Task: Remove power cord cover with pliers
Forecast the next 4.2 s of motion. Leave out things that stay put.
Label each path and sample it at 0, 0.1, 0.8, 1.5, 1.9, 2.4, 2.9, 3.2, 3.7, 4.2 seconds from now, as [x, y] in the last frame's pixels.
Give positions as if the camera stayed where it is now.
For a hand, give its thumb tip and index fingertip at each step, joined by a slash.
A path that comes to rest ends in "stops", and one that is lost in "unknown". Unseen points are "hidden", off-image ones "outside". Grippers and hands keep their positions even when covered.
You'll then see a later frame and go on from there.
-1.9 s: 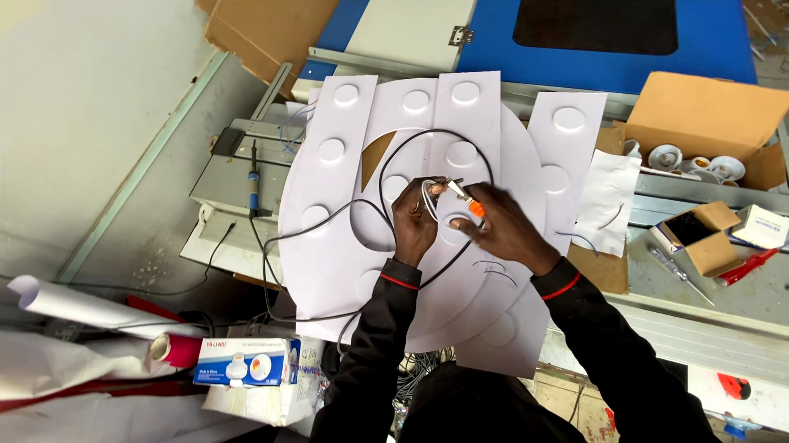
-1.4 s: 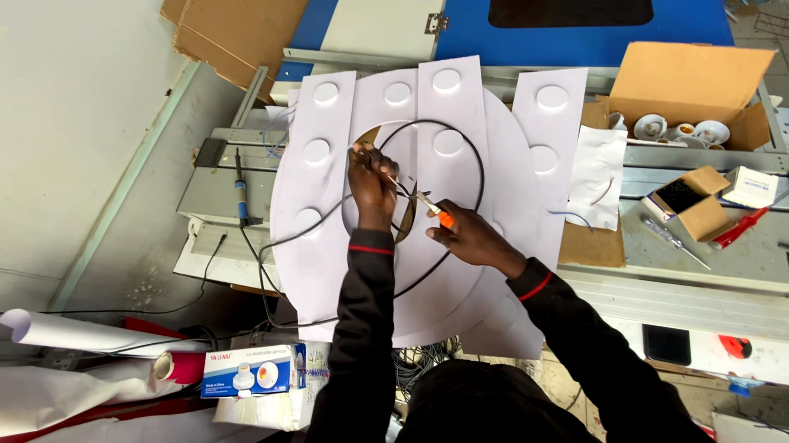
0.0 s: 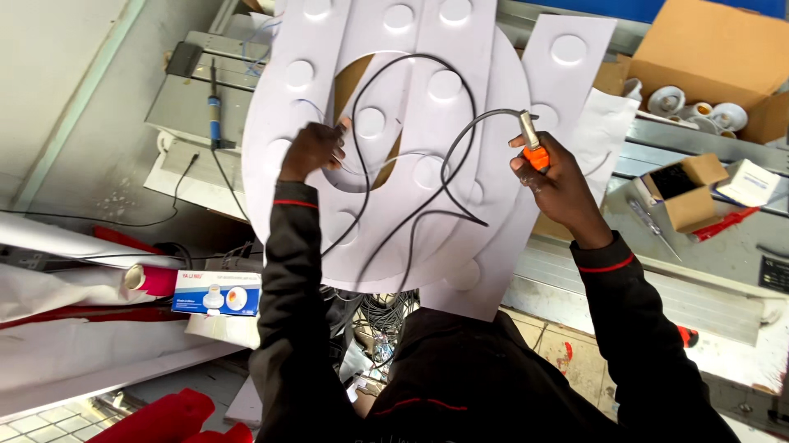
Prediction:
orange-handled pliers: [534, 148] [529, 137] [469, 126] [555, 94] [612, 73] [516, 130] [494, 130] [483, 138] [400, 147] [616, 181]
black power cord: [444, 185] [439, 182] [414, 168] [388, 188] [413, 143] [475, 135] [451, 135] [446, 132] [402, 148] [393, 138]
left hand: [343, 123]/[340, 144] [358, 139]/[341, 152] [418, 175]/[429, 164] [375, 180]/[385, 182] [400, 116]/[396, 120] [474, 129]/[482, 128] [452, 111]/[458, 126] [434, 98]/[447, 102] [329, 62]/[339, 67] [238, 63]/[239, 54]
right hand: [514, 163]/[514, 145] [503, 151]/[502, 134] [452, 128]/[455, 116] [523, 100]/[533, 66] [572, 93]/[584, 74] [505, 146]/[507, 121] [490, 148]/[488, 126] [462, 158]/[467, 143] [413, 171]/[411, 154] [585, 194]/[589, 194]

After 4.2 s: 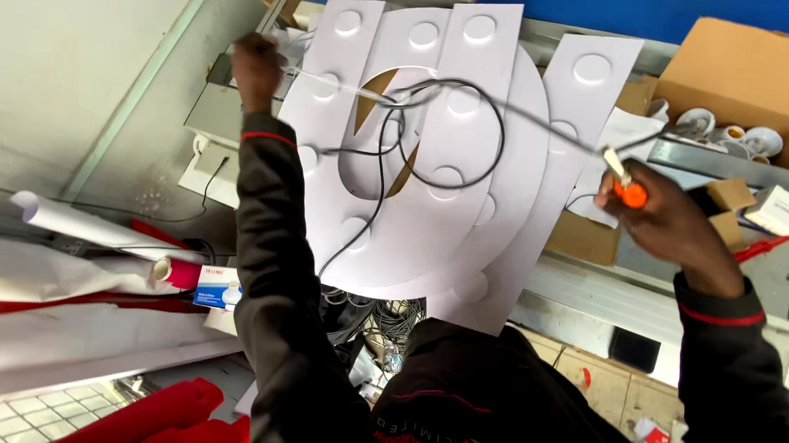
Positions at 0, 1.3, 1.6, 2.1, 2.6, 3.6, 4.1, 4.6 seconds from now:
orange-handled pliers: [626, 185] [491, 146] [479, 155] [522, 88] [756, 110] [460, 178] [460, 186] [647, 31]
black power cord: [407, 135] [419, 128] [413, 125] [408, 136] [412, 148] [398, 136] [379, 136] [390, 138]
strip of black cord cover: hidden [556, 108] [540, 114] [550, 50] [586, 77] [684, 152] stops
left hand: [266, 60]/[267, 52] [471, 149]/[474, 153] [458, 152]/[461, 158] [483, 154]/[494, 159] [403, 151]/[431, 149] [406, 167]/[413, 163] [317, 133]/[319, 137] [379, 172]/[382, 173]
right hand: [593, 197]/[598, 198] [479, 162]/[483, 148] [458, 172]/[463, 162] [513, 115]/[512, 110] outside/[781, 72] [440, 191]/[441, 159] [450, 205]/[443, 197] [632, 24]/[630, 20]

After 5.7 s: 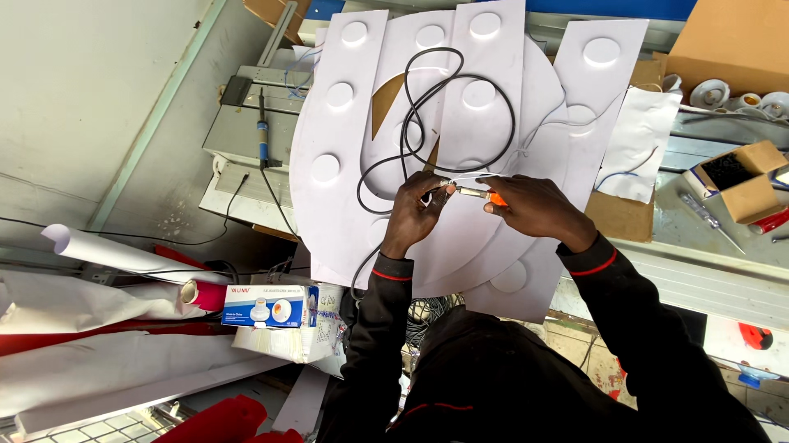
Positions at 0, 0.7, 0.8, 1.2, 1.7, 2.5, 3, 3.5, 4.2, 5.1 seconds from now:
orange-handled pliers: [489, 196] [457, 194] [450, 186] [433, 163] [566, 234] [580, 176] [514, 195] [437, 199] [617, 176] outside
black power cord: [413, 148] [409, 143] [411, 135] [421, 116] [402, 157] [424, 183] [371, 178] [383, 158] [400, 178] [449, 205]
left hand: [452, 185]/[454, 192] [432, 165]/[440, 171] [416, 147]/[427, 155] [399, 118]/[408, 119] [255, 109]/[258, 105] [497, 212]/[496, 188] [345, 175]/[358, 182] [402, 185]/[405, 174] [240, 166]/[248, 176] [465, 175]/[461, 135]
right hand: [488, 208]/[486, 188] [452, 207]/[456, 206] [444, 201]/[448, 198] [440, 177]/[435, 159] [581, 247]/[546, 223] [550, 191]/[547, 185] [510, 207]/[499, 181] [416, 209]/[418, 176] [592, 191]/[613, 202] outside/[709, 6]

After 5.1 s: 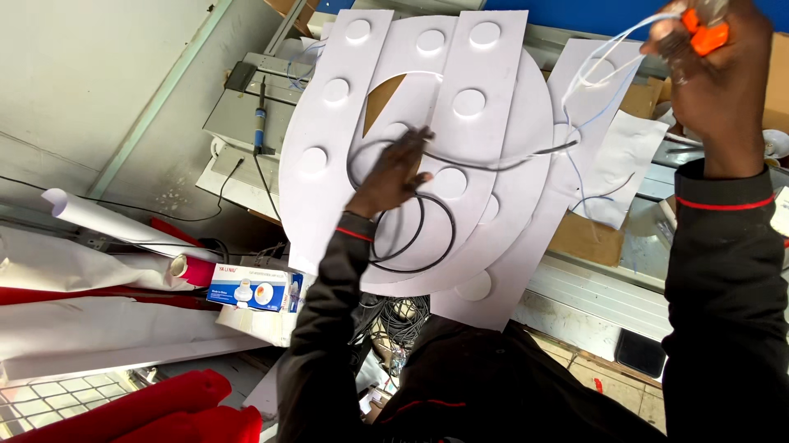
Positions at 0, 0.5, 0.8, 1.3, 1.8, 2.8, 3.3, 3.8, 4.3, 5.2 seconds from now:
orange-handled pliers: [706, 27] [612, 63] [569, 79] [511, 101] [463, 186] [450, 197] [485, 173] [454, 233] [638, 111] [458, 203]
black power cord: [407, 203] [406, 198] [401, 207] [391, 201] [393, 204] [387, 207] [386, 201] [397, 206] [395, 201] [390, 213]
strip of black cord cover: hidden hidden hidden hidden [444, 142] [462, 171] [539, 139] hidden hidden hidden
left hand: [430, 176]/[430, 136] [508, 165]/[509, 139] [432, 171]/[428, 159] [377, 153]/[387, 168] [415, 185]/[422, 179] [422, 194]/[421, 204] [446, 185]/[450, 188] [363, 143]/[370, 137] [381, 157]/[393, 161] [404, 189]/[398, 170]

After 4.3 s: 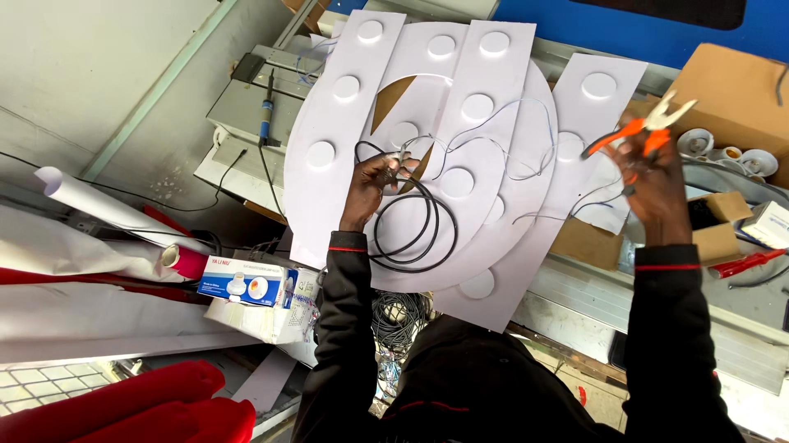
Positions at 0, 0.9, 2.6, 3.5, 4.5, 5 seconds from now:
orange-handled pliers: [646, 128] [467, 207] [599, 237] [600, 169] [543, 155] [487, 185]
black power cord: [407, 203] [403, 214] [361, 196] [384, 193] [374, 197] [380, 192]
left hand: [396, 159]/[407, 163] [420, 191]/[415, 172] [211, 123]/[216, 116] [422, 210]/[418, 210] [476, 204]/[475, 198] [469, 184]/[465, 184]
right hand: [622, 152]/[634, 140] [474, 224]/[464, 197] [610, 271]/[578, 238] [579, 172]/[579, 170] [541, 163]/[525, 146] [479, 200]/[475, 170]

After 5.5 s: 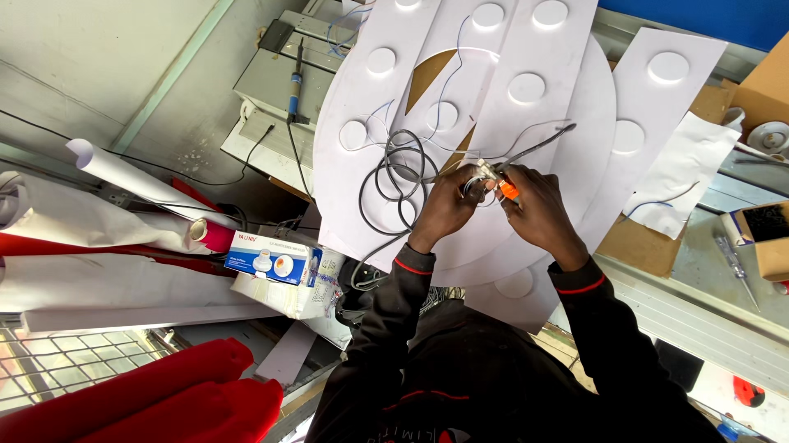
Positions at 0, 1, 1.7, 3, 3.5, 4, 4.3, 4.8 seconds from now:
orange-handled pliers: [504, 186] [487, 198] [562, 212] [625, 153] [625, 153] [625, 153] [625, 153] [617, 149]
black power cord: [401, 182] [381, 176] [389, 178] [373, 189] [363, 185] [392, 179] [401, 178] [391, 181]
strip of black cord cover: [536, 145] [526, 168] [647, 127] [723, 129] stops
left hand: [489, 179]/[489, 184] [456, 190]/[456, 197] [394, 151]/[405, 156] [325, 151]/[319, 155] [181, 162]/[192, 165] [395, 153]/[404, 154] [444, 177]/[446, 178] [433, 125]/[444, 124]
right hand: [499, 197]/[499, 176] [472, 205]/[480, 200] [563, 229]/[556, 208] [493, 182]/[482, 174] unknown

